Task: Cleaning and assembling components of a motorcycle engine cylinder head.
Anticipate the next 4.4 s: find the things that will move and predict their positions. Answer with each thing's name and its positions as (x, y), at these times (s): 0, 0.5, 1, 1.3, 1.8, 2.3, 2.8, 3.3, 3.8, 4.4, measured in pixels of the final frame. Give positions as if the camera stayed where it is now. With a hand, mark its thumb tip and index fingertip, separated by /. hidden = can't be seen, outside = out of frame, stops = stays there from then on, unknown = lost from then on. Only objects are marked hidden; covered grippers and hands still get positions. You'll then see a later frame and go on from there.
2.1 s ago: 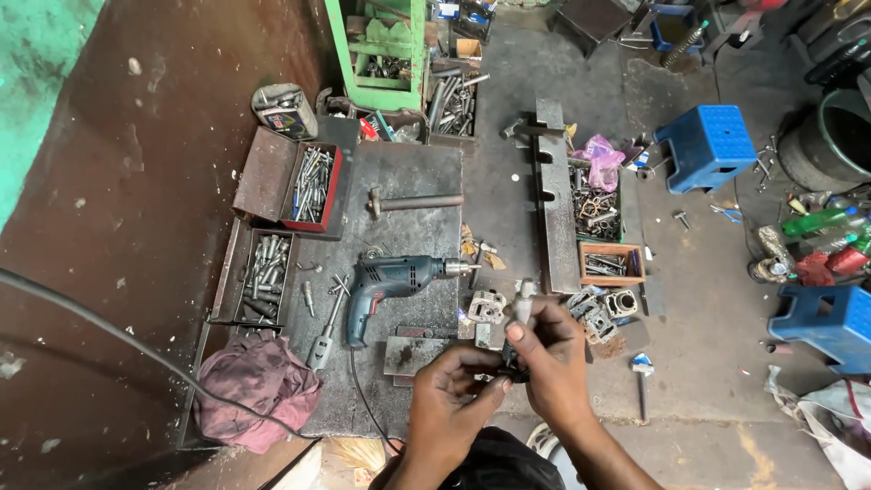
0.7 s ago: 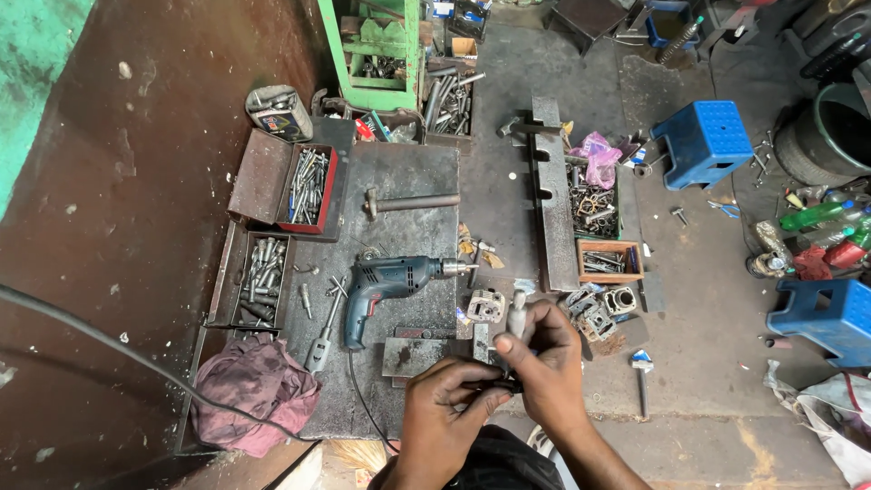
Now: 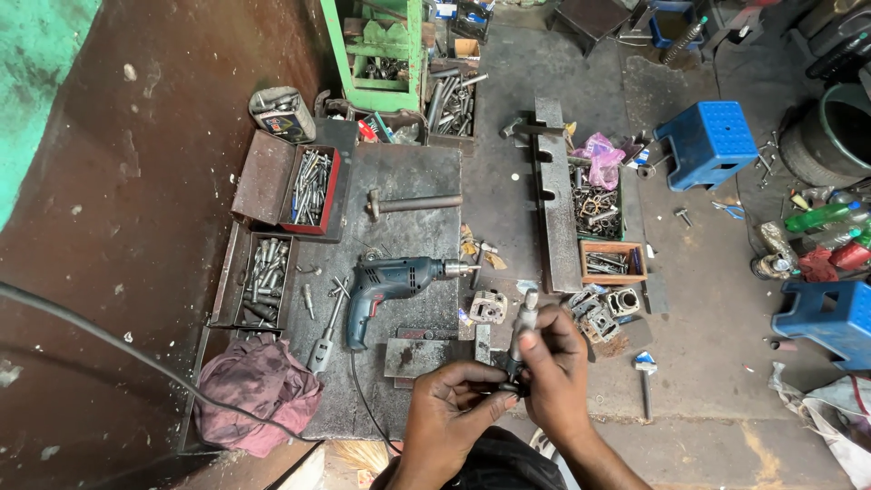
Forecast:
micrometer with blue frame: (519, 346) (519, 360) (517, 355) (513, 357) (518, 352) (525, 356) (527, 357) (523, 358) (498, 337) (499, 347)
small metal pin: (501, 387) (507, 392) (503, 389) (501, 388) (503, 390) (507, 394) (509, 394) (507, 394) (496, 390) (493, 403)
left hand: (508, 399)/(501, 377) (509, 405)/(503, 384) (508, 402)/(503, 380) (507, 400)/(502, 381) (508, 403)/(504, 382) (511, 407)/(509, 388) (514, 409)/(512, 389) (513, 408)/(509, 391) (490, 401)/(486, 382) (488, 402)/(476, 403)
right hand: (527, 335)/(521, 330) (548, 331)/(526, 322) (521, 340)/(515, 318) (542, 324)/(520, 311) (533, 337)/(510, 331) (536, 346)/(520, 318) (525, 351)/(522, 339) (534, 346)/(508, 337) (526, 372)/(510, 373) (522, 384)/(516, 389)

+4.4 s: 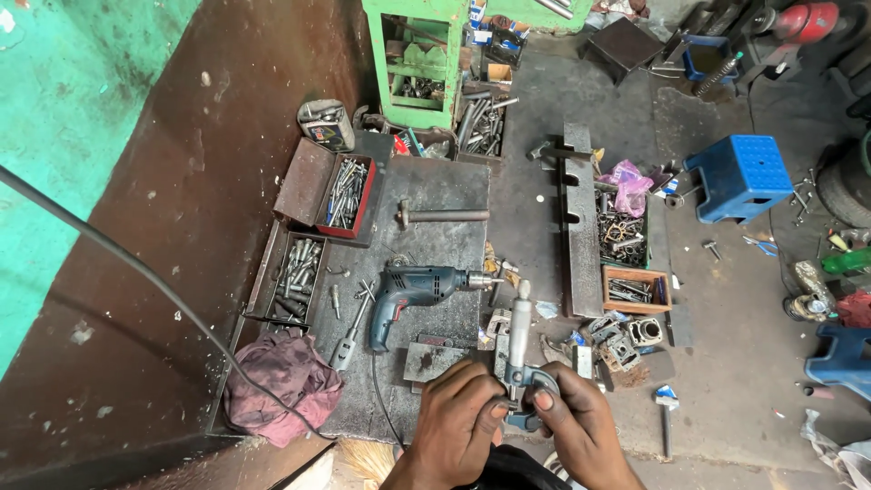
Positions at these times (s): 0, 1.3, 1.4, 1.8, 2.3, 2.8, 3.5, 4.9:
left hand: (506, 402)/(494, 405) (515, 396)/(508, 399) (513, 394)/(504, 399) (512, 414)/(497, 400) (515, 417)/(495, 407) (490, 395)/(488, 410) (515, 413)/(493, 412) (517, 422)/(496, 415)
right hand: (538, 394)/(532, 399) (549, 399)/(542, 395) (546, 393)/(540, 394) (539, 385)/(526, 401) (543, 400)/(531, 401) (546, 411)/(536, 408) (547, 398)/(533, 400) (553, 396)/(541, 403)

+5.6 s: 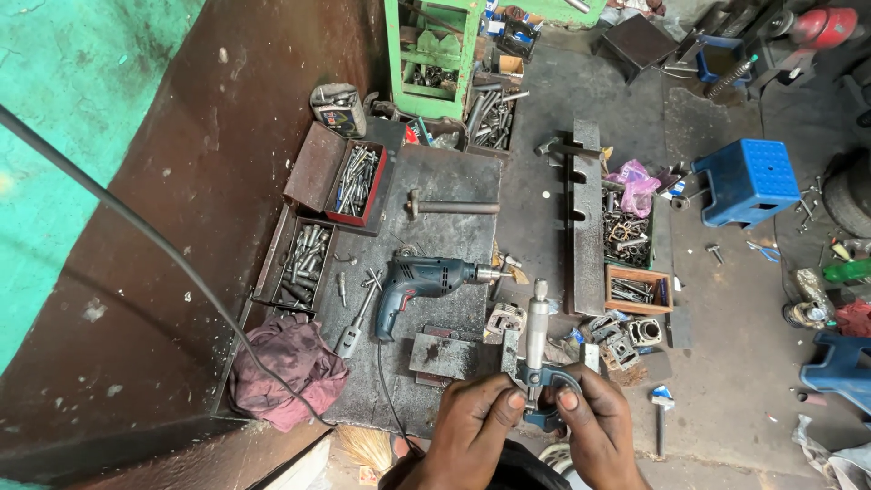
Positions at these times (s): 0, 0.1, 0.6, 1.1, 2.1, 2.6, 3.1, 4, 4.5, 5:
micrometer with blue frame: (536, 354) (531, 351) (510, 357) (536, 316) (517, 269) (505, 259) (508, 257) (508, 261) (512, 240) (446, 266)
blue electric drill: (427, 278) (427, 278) (427, 278) (427, 278) (421, 283) (415, 286) (414, 286) (414, 291) (418, 310) (428, 324)
small metal pin: (528, 403) (524, 404) (483, 391) hidden hidden hidden hidden hidden hidden hidden
left hand: (522, 391)/(520, 406) (522, 402)/(513, 402) (479, 382)/(482, 391) (519, 320)/(530, 338) (494, 267)/(482, 255) (495, 274)/(485, 261) (496, 274)/(483, 261) (497, 277)/(482, 266) (497, 300)/(481, 279) (431, 290)/(428, 275)
right hand: (564, 390)/(550, 395) (560, 387)/(545, 397) (531, 394)/(518, 395) (558, 337)/(548, 341) (526, 273)/(521, 275) (512, 263)/(508, 260) (514, 261)/(510, 257) (514, 267)/(512, 263) (514, 247)/(514, 244) (459, 271)/(458, 261)

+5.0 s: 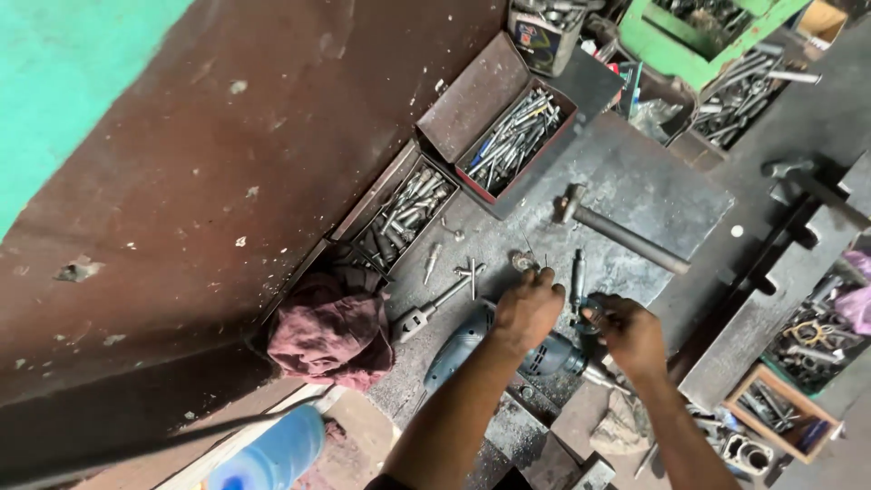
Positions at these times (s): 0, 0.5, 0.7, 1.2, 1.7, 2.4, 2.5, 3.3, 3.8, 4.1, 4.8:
micrometer with blue frame: (578, 290) (596, 287) stops
pink cloth rag: (331, 333) (346, 331) (369, 359) (602, 435) (325, 320) (303, 335) stops
small dark strip of emery paper: hidden hidden hidden hidden (559, 425) (620, 439) (617, 436) (633, 447) (644, 444) (663, 463) (658, 487)
left hand: (545, 310)/(552, 290) (344, 367)/(340, 314) (371, 411)/(380, 399) (547, 485)/(540, 450) (342, 364)/(341, 340) (383, 242)/(382, 244) (384, 244)/(382, 246) (388, 240)/(387, 239) (626, 480)/(655, 447) (655, 473)/(650, 456) (657, 481)/(655, 474)
right hand: (593, 315)/(599, 298) (632, 363)/(640, 352) (574, 401)/(577, 364) (556, 425)/(554, 387) (578, 413)/(573, 396) (635, 442)/(632, 434) (632, 440)/(630, 430) (646, 452)/(643, 441) (635, 458)/(621, 438) (678, 471)/(650, 458) outside/(650, 467)

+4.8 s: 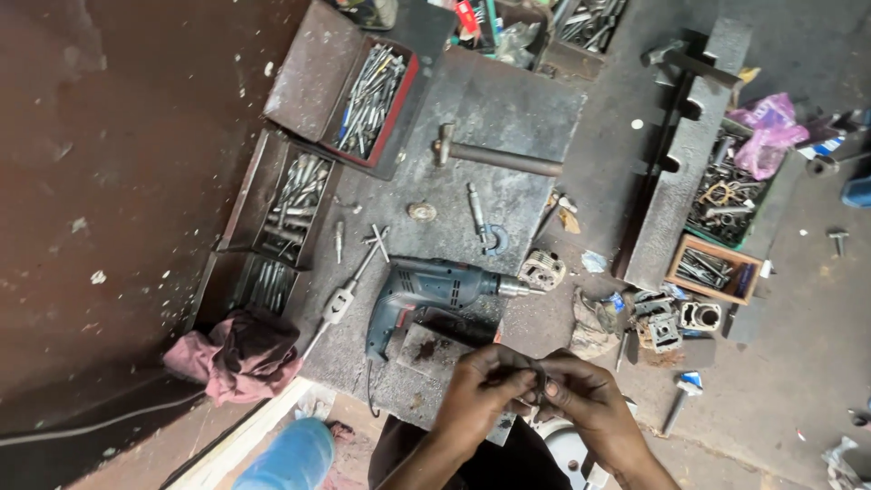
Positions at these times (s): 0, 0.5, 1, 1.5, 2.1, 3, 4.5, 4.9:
small dark strip of emery paper: (538, 381) (562, 337) (552, 297) (554, 305) (545, 302) (554, 299) (547, 298) (543, 297)
left hand: (529, 377)/(529, 371) (472, 336)/(468, 333) (408, 316)/(378, 294) (407, 309)/(376, 283) (403, 309)/(365, 282) stops
right hand: (551, 385)/(535, 367) (558, 355)/(550, 338) (547, 307)/(547, 297) (547, 314)/(543, 304) (545, 308)/(544, 303) (548, 309)/(550, 300) (549, 302)/(545, 294) (553, 302)/(547, 294)

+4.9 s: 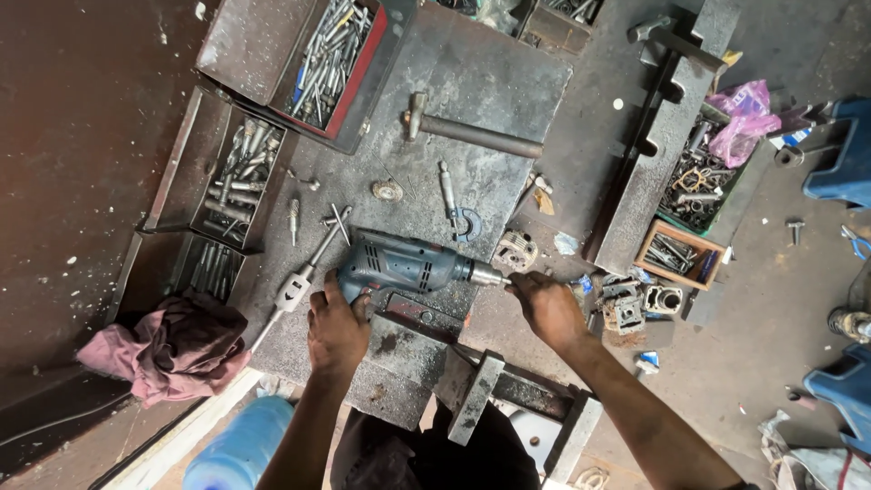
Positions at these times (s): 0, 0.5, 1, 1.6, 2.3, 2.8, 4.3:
right hand: (522, 289)/(516, 280) (520, 288)/(514, 282) (519, 291)/(513, 285) (513, 294)/(514, 283) (516, 292)/(516, 283) (539, 296)/(535, 289) (530, 290)/(517, 281)

